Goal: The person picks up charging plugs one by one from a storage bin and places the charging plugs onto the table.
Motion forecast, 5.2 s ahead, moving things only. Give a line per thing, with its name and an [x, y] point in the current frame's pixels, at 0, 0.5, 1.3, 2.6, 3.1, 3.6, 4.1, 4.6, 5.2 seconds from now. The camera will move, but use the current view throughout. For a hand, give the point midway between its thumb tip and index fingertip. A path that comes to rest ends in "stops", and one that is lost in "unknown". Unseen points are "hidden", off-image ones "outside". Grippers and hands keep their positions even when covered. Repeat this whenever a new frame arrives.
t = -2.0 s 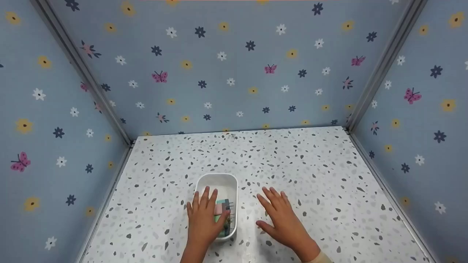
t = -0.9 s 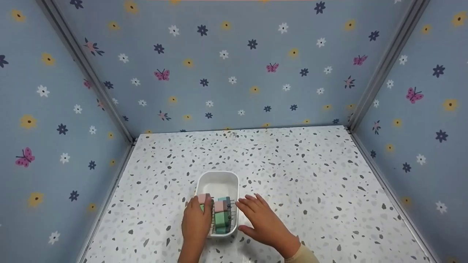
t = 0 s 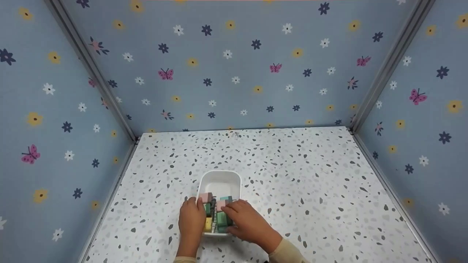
green charging plug: [222, 218] [222, 218] [222, 219] [223, 218] [226, 213] [232, 206] [238, 199] [245, 193] [249, 188]
right hand: [219, 215] [218, 215] [216, 217] [216, 212] [221, 207] [226, 201] [232, 192] [239, 186] [244, 182]

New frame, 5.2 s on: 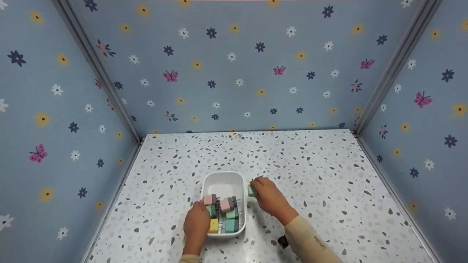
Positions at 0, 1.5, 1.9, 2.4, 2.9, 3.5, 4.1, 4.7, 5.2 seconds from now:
right hand: [247, 184] [248, 178] [249, 180] [248, 179] [248, 179] [246, 180] [244, 180] [234, 187] [227, 193]

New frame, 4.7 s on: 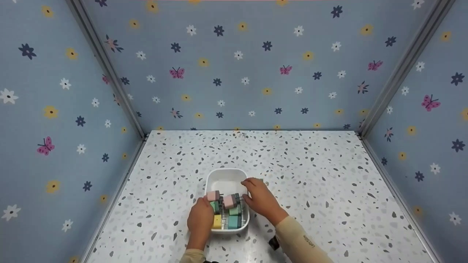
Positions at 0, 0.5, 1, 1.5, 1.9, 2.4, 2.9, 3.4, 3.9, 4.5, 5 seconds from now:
pink charging plug: [230, 201] [230, 201] [230, 201] [229, 202] [228, 202] [229, 202] [230, 201] [234, 198] [240, 196] [248, 194] [253, 193]
right hand: [237, 185] [230, 191] [226, 195] [225, 195] [224, 196] [224, 196] [225, 195] [230, 194] [235, 192] [243, 191] [247, 190]

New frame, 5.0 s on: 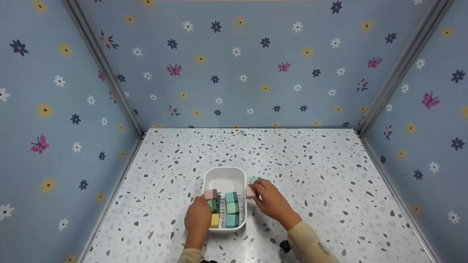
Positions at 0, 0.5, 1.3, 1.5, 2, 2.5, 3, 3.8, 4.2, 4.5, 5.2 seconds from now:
right hand: [245, 189] [246, 190] [247, 189] [246, 190] [247, 191] [247, 192] [247, 191] [247, 190] [246, 189] [245, 187] [234, 190]

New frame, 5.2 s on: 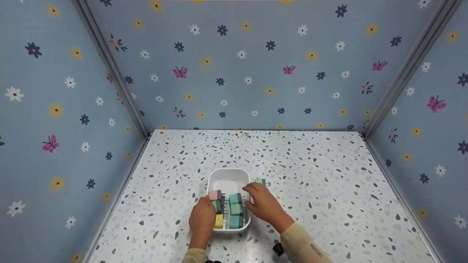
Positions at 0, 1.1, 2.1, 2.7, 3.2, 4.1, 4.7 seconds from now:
right hand: [239, 191] [230, 201] [231, 203] stops

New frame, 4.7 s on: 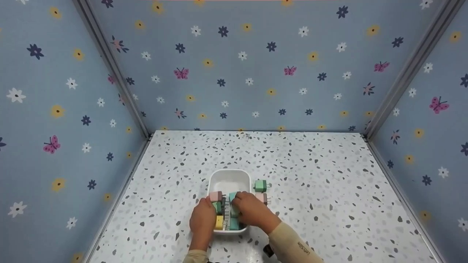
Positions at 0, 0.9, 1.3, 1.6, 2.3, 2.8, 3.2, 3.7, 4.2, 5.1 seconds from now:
light green charging plug: [235, 210] [238, 209] [242, 209] [244, 208] [251, 208] [255, 208] [257, 210] [259, 212] stops
right hand: [231, 208] [233, 206] [237, 206] [237, 206] [247, 203] [251, 205] stops

